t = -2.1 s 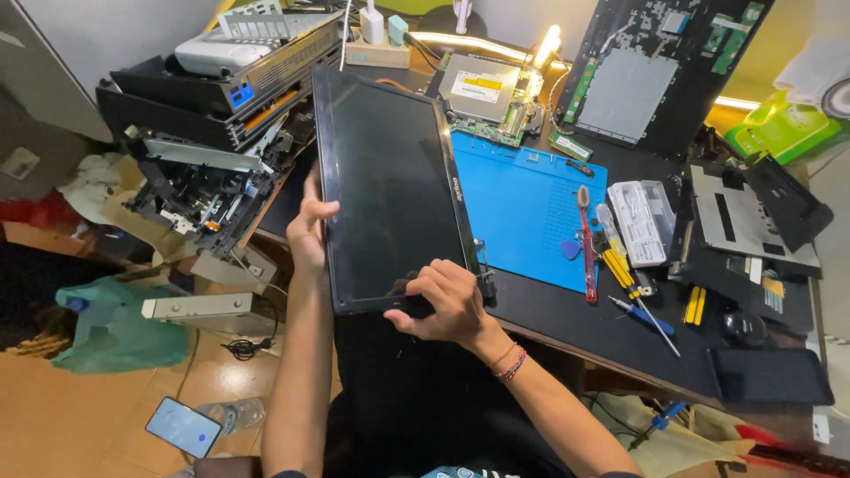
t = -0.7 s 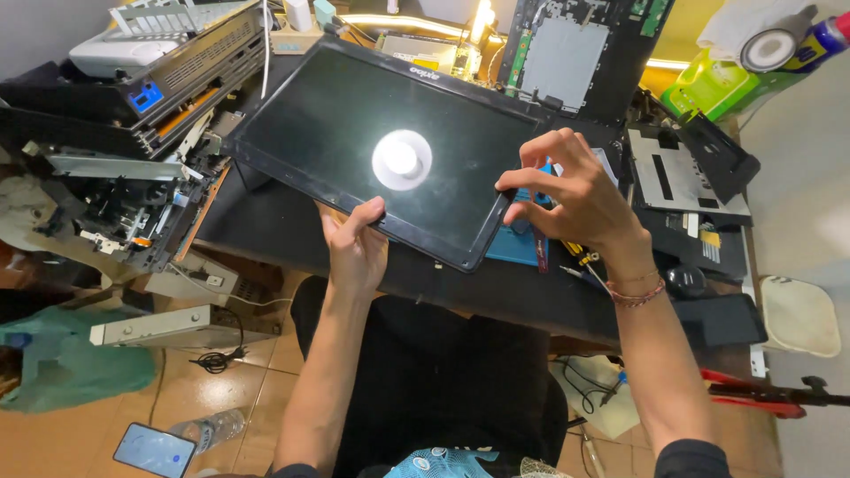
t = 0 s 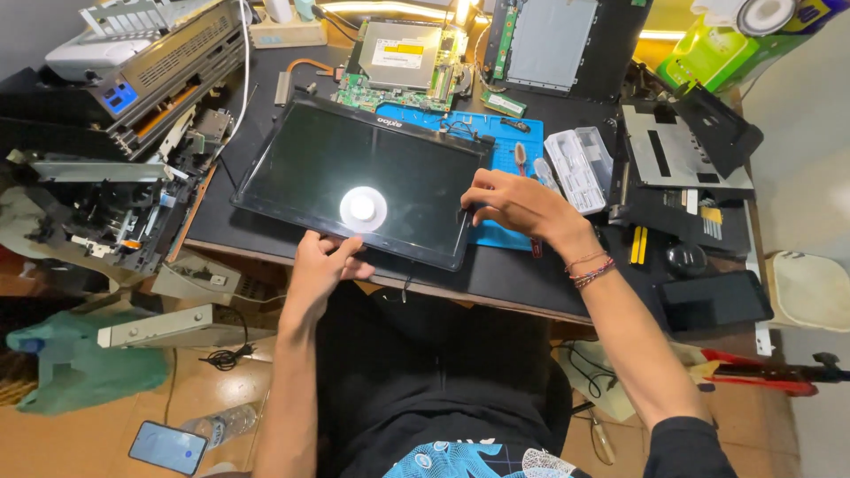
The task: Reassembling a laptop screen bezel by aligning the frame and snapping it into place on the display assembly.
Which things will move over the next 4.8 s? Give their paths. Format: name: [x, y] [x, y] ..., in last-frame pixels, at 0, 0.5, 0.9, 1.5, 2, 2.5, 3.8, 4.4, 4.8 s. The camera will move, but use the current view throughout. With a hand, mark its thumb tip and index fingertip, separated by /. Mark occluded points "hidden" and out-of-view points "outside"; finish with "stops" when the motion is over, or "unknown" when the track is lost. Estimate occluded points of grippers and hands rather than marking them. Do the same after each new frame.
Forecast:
small blue pry pick: hidden hidden [513, 211] [498, 225] [492, 234] [501, 237] [453, 286] [449, 287] [458, 284]
left hand: [360, 240]/[341, 229] [444, 275]/[442, 254] [463, 275]/[450, 252] [469, 242]/[456, 244] [473, 244]/[460, 245] [482, 240]/[464, 236] [432, 281]/[452, 233] [442, 284]/[426, 290] [451, 290]/[456, 301]
right hand: [470, 225]/[468, 204] [498, 204]/[482, 195] [512, 219]/[516, 203] [490, 227]/[492, 228] [487, 235]/[487, 236] [495, 237]/[493, 238] [460, 284]/[457, 296] stops

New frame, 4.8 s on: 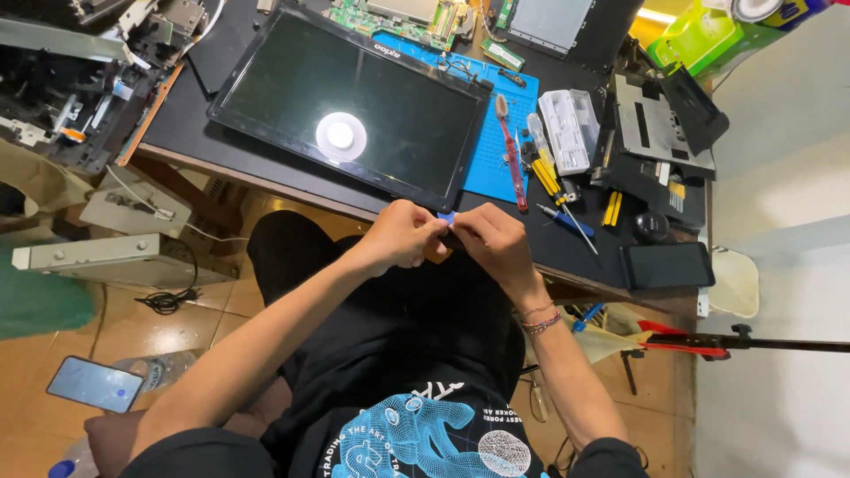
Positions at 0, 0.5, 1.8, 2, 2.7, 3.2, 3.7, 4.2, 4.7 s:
black laptop display assembly with bezel: [353, 109] [353, 109] [345, 115] [335, 112] [322, 109] [334, 105] [325, 115] stops
small blue pry pick: [448, 218] [442, 223] [373, 197] [358, 196] [205, 128] [186, 116] [177, 117] [168, 119] hidden
left hand: [441, 223]/[443, 235] [442, 230]/[442, 240] [362, 195]/[368, 196] [349, 194]/[361, 197] [191, 133]/[210, 130] [172, 119]/[193, 118] [152, 128]/[175, 132] [156, 112]/[169, 109] [200, 116]/[209, 121]
right hand: [452, 213]/[449, 225] [453, 225]/[448, 220] [408, 209]/[400, 181] [386, 201]/[381, 179] [367, 204]/[386, 187] [242, 138]/[242, 109] [229, 148]/[234, 127] [225, 145]/[234, 126] [236, 164]/[234, 144]

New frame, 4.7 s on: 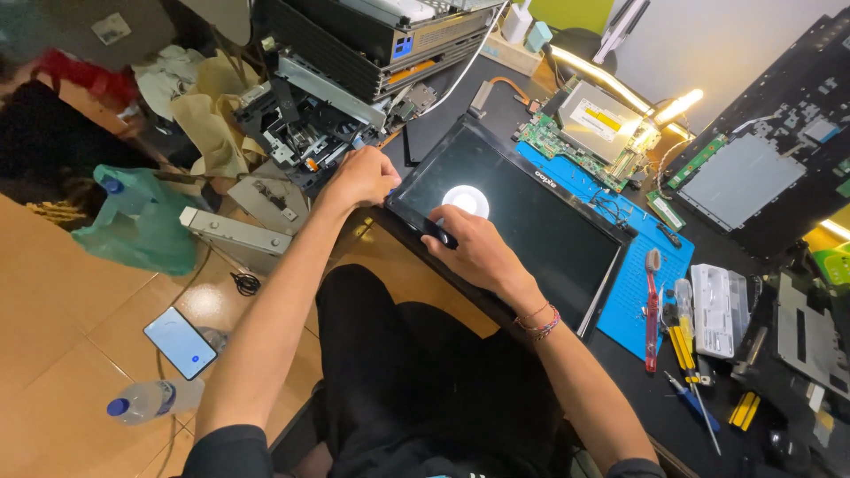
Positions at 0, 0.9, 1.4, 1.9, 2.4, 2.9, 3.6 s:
small blue pry pick: hidden hidden hidden [399, 186] [409, 176] [419, 166] hidden
left hand: [397, 179]/[399, 182] [399, 179]/[400, 180] [396, 180]/[396, 180] [403, 179]/[400, 180] [400, 182]/[398, 190] [416, 166]/[415, 174] [421, 165]/[415, 183]

